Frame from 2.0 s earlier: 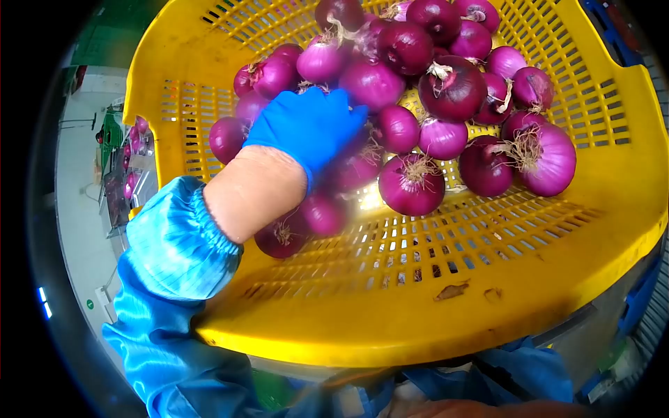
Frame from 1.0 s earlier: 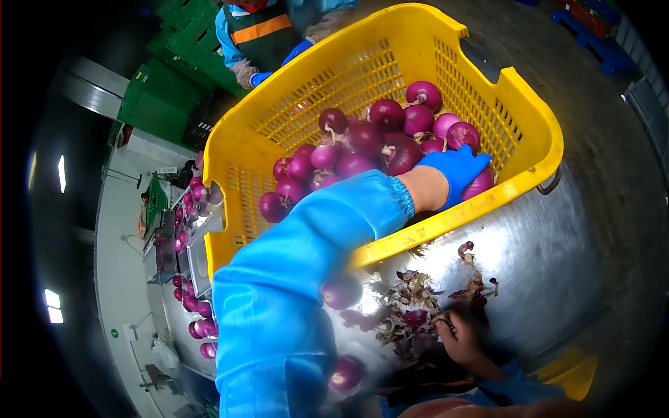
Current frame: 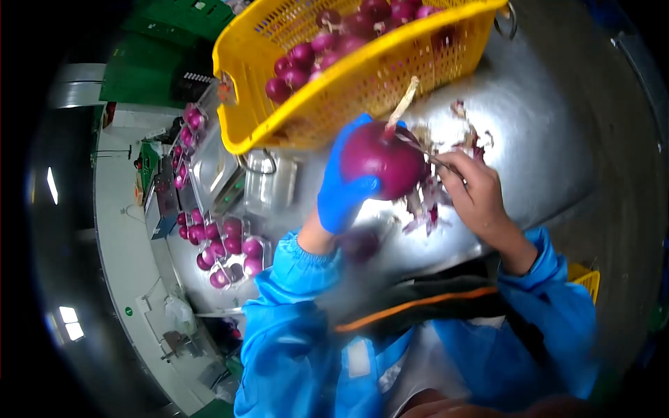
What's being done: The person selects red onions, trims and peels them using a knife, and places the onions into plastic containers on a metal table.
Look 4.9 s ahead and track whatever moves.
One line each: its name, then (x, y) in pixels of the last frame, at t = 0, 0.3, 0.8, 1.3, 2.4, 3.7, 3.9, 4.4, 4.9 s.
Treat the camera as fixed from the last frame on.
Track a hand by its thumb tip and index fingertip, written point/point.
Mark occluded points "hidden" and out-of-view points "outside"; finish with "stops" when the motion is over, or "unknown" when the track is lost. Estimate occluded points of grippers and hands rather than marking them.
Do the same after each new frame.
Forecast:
large red onion: (383, 160) (376, 212) (381, 224) (388, 217) (382, 208) (392, 212) (390, 211) (394, 223) (379, 207)
curved knife: (421, 149) (394, 202) (419, 209) (416, 198) (457, 172) (431, 183) (409, 207) (416, 207) (425, 200)
left hand: (369, 176)/(370, 123) (375, 236)/(364, 174) (379, 244)/(371, 186) (380, 229)/(382, 186) (390, 233)/(375, 173) (390, 223)/(386, 185) (395, 229)/(385, 181) (394, 241)/(388, 191) (396, 229)/(367, 177)
right hand: (444, 173)/(437, 156) (419, 206)/(415, 192) (442, 217)/(436, 196) (421, 217)/(415, 197) (441, 211)/(440, 192) (430, 191)/(436, 185) (434, 215)/(432, 203) (435, 210)/(434, 202) (422, 206)/(424, 192)

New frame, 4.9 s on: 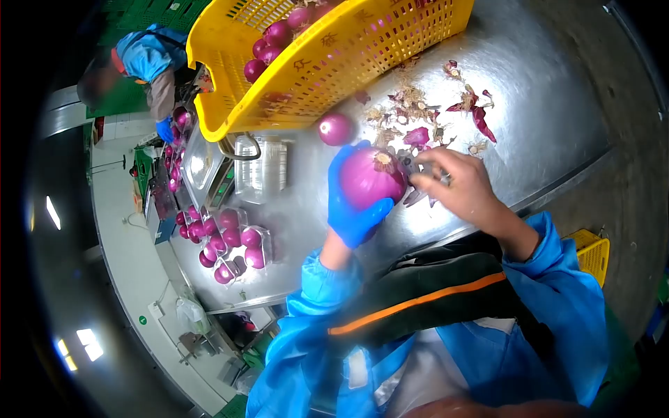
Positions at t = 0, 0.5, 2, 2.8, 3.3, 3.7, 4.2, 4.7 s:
large red onion: (372, 180) (386, 182) (418, 373) (413, 319) (399, 272) (415, 260) (421, 245) (419, 248)
curved knife: (423, 168) hidden hidden hidden hidden (435, 248) (465, 204) (470, 186)
left hand: (392, 204)/(355, 148) (401, 207)/(366, 153) (433, 387)/(464, 385) (413, 330)/(434, 304) (394, 294)/(398, 237) (412, 285)/(407, 215) (434, 279)/(402, 201) (442, 269)/(395, 207)
right hand: (421, 175)/(421, 158) (421, 150)/(422, 142) (446, 384)/(454, 377) (447, 349)/(455, 335) (473, 258)/(477, 253) (460, 248)/(463, 244) (480, 217)/(476, 207) (479, 203)/(480, 189)

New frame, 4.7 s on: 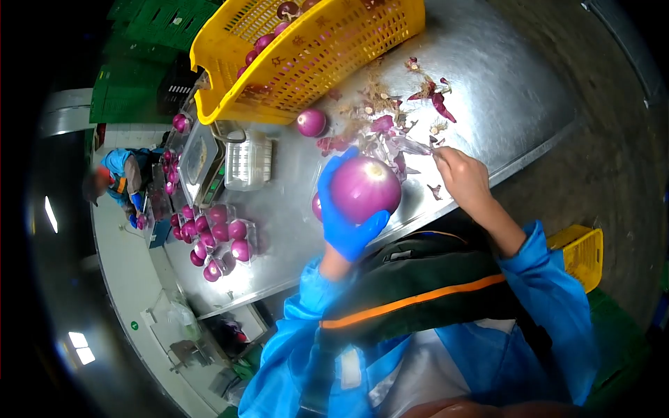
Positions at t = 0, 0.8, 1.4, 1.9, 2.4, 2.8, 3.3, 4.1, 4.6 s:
large red onion: (366, 190) (362, 187) (387, 196) (379, 199) (370, 209) (370, 204) (349, 190) (321, 192) (304, 223)
curved knife: (420, 147) (404, 162) (395, 164) (389, 165) (384, 180) (389, 183) (361, 164) (341, 156) (318, 210)
peeled red onion: (318, 206) (318, 206) (318, 206) (327, 207) (322, 215) (320, 210) (336, 208) (314, 223) (287, 247)
clear plastic container: hidden (327, 200) (327, 200) (331, 207) (326, 211) (329, 209) (329, 209) (329, 209) (298, 237)
left hand: (389, 208)/(344, 156) (361, 200)/(348, 165) (361, 198)/(378, 194) (326, 204)/(322, 193) (324, 210)/(324, 211) (302, 210)/(298, 199) (336, 210)/(338, 197) (298, 228)/(295, 216) (274, 243)/(275, 241)
right hand: (431, 162)/(431, 150) (398, 176)/(400, 168) (395, 219)/(386, 173) (386, 200)/(387, 181) (374, 209)/(377, 193) (376, 204)/(381, 190) (350, 195)/(359, 171) (329, 190)/(335, 164) (327, 220)/(328, 210)

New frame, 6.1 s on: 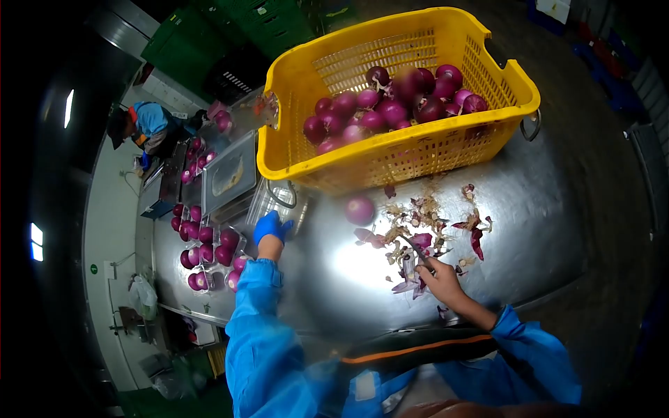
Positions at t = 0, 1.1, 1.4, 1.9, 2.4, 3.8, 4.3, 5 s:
curved knife: (418, 252) (425, 230) (431, 223) (441, 215) (421, 228) (455, 229) (454, 224) (452, 216)
clear plastic container: (278, 209) (367, 278) stops
dark red onion: (315, 129) (315, 129) (317, 128) (335, 93) (385, 227) hidden hidden (384, 205)
small red onion: hidden hidden hidden hidden hidden hidden (342, 134) (345, 119)
left hand: (290, 220)/(277, 222) (319, 119)/(321, 90) (314, 141)/(317, 121) (337, 104)/(332, 82) (397, 250)/(380, 200) (349, 97)/(344, 95) (353, 144)/(336, 143) (351, 126)/(346, 111)
right hand: (419, 268)/(419, 265) (425, 241)/(422, 242) (430, 235)/(428, 237) (441, 227)/(436, 233) (438, 243)/(436, 229) (447, 230)/(443, 229) (445, 236)/(442, 227) (447, 226)/(445, 225)

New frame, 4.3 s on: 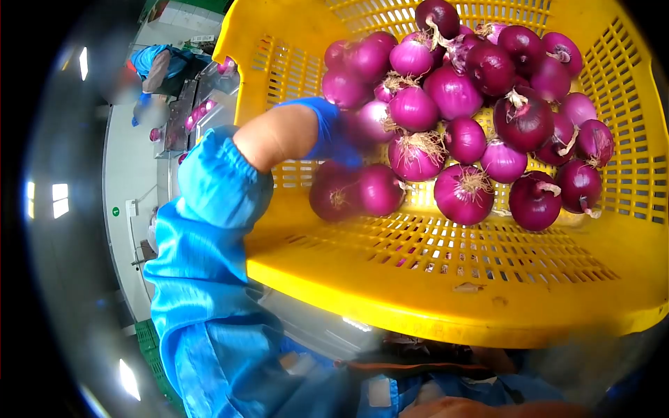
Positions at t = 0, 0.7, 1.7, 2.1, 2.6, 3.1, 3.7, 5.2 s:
curved knife: (480, 319) (481, 317) (424, 373) (439, 343) (443, 309) hidden hidden (404, 380)
small red onion: (348, 134) (327, 150) (355, 352) (323, 260) (331, 251) stops
pale purple onion: (376, 120) (376, 120) (376, 120) (376, 120) (376, 120) (376, 120) (383, 126) (368, 382)
left hand: (361, 164)/(337, 146) (326, 197)/(337, 121) (362, 371)/(360, 328) (340, 274)/(314, 237) (315, 365)/(315, 338) (343, 107)/(341, 89) (385, 144)/(387, 96) outside/(377, 389)
right hand: (466, 311)/(468, 298) (466, 330)/(467, 324) (409, 390)/(411, 374) (430, 356)/(430, 348) (439, 325)/(438, 321) (449, 313)/(445, 308) (449, 307)/(447, 300) (436, 379)/(432, 380)

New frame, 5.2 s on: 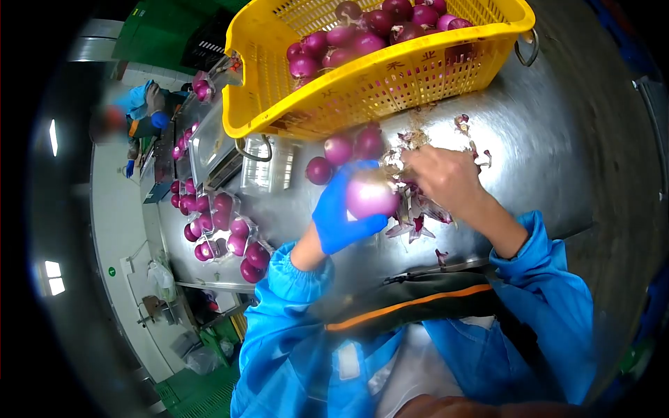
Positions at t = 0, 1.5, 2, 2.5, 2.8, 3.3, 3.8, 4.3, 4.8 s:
curved knife: (397, 176) (411, 172) (405, 179) (424, 162) (441, 155) (450, 156) (454, 141) (404, 185) (350, 184)
pale purple onion: (372, 195) (380, 194) (359, 211) (357, 228) stops
smooth magenta onion: hidden hidden hidden hidden hidden outside (338, 151) (355, 207) (342, 212)
left hand: (385, 222)/(375, 168) (394, 211)/(376, 162) (374, 217)/(357, 181) (335, 63)/(343, 48) (402, 5)/outside outside (322, 163)/(329, 116) (358, 219)/(334, 192) (343, 247)/(337, 237)
right hand: (422, 167)/(414, 156) (426, 180)/(420, 161) (397, 189)/(402, 183) (417, 168)/(421, 164) (430, 157)/(437, 155) (441, 156)/(448, 155) (441, 168)/(441, 164) (401, 207)/(403, 203) (358, 200)/(357, 182)

